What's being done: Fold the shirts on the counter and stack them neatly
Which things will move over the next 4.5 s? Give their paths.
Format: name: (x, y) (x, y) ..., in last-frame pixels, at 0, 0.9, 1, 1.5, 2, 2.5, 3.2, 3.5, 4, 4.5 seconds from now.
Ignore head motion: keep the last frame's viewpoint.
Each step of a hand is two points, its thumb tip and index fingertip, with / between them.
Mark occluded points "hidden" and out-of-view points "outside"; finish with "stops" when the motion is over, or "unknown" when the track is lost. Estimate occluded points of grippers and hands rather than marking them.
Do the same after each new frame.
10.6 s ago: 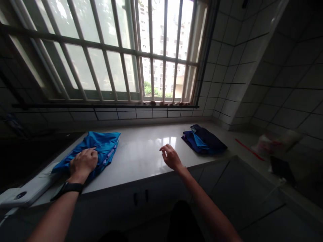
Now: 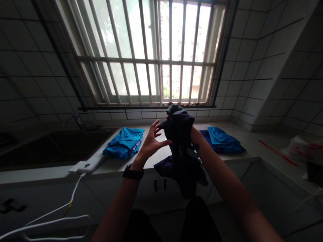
dark purple shirt with patterned shoulders: (182, 149) (160, 152) (158, 154) (156, 164) (167, 166) (178, 162) (169, 166) stops
left hand: (171, 141)/(160, 120) (155, 130)/(150, 132) (149, 127)/(144, 130) (122, 128)/(119, 131) unknown
right hand: (169, 121)/(170, 121) (147, 173)/(154, 158) (155, 162)/(157, 155) (182, 149)/(179, 143) (189, 127)/(188, 130) (185, 132)/(187, 137) (181, 143)/(178, 138) (181, 145)/(177, 143) (184, 142)/(183, 139) (184, 141)/(182, 140)

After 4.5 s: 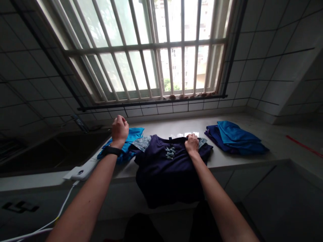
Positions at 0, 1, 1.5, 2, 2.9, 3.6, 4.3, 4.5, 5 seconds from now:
left hand: (130, 125)/(128, 124) (163, 150)/(164, 146) (164, 149)/(162, 147) (164, 148)/(160, 143) stops
right hand: (189, 140)/(187, 138) (184, 142)/(181, 141) (187, 138)/(185, 134) (194, 145)/(196, 139) (194, 132)/(195, 135) (193, 152)/(191, 152) (186, 148)/(183, 146) (196, 144)/(195, 142) (183, 148)/(182, 141)

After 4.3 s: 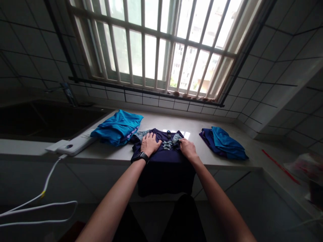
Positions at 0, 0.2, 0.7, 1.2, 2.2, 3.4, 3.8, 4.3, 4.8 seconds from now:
dark purple shirt with patterned shoulders: (166, 158) (166, 158) (166, 158) (170, 159) (170, 160) (169, 159) (174, 161) (175, 163) (177, 163)
left hand: (160, 140)/(155, 135) (160, 140)/(155, 135) (159, 141)/(156, 136) (139, 143)/(136, 138) (146, 141)/(142, 141) (144, 153)/(139, 145) (161, 143)/(159, 141) (170, 156)/(168, 156) (182, 158)/(181, 151)
right hand: (181, 144)/(178, 142) (190, 143)/(189, 141) (178, 144)/(178, 138) (181, 141)/(181, 136) unknown

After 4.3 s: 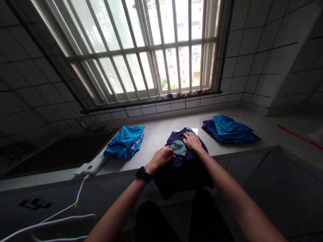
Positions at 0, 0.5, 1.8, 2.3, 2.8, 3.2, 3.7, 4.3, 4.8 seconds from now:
dark purple shirt with patterned shoulders: (182, 161) (184, 161) (177, 160) (176, 159) (177, 159) (172, 153) (172, 151) (174, 147) (175, 149)
left hand: (174, 156)/(173, 156) (186, 155)/(184, 148) (163, 146)/(161, 143) (160, 146)/(154, 142) unknown
right hand: (184, 139)/(184, 134) (184, 139)/(184, 133) (184, 138)/(183, 133) (183, 139)/(183, 134) (190, 138)/(191, 135) (185, 124)/(186, 121) (197, 150)/(193, 147) (196, 143)/(192, 140) (197, 149)/(194, 141)

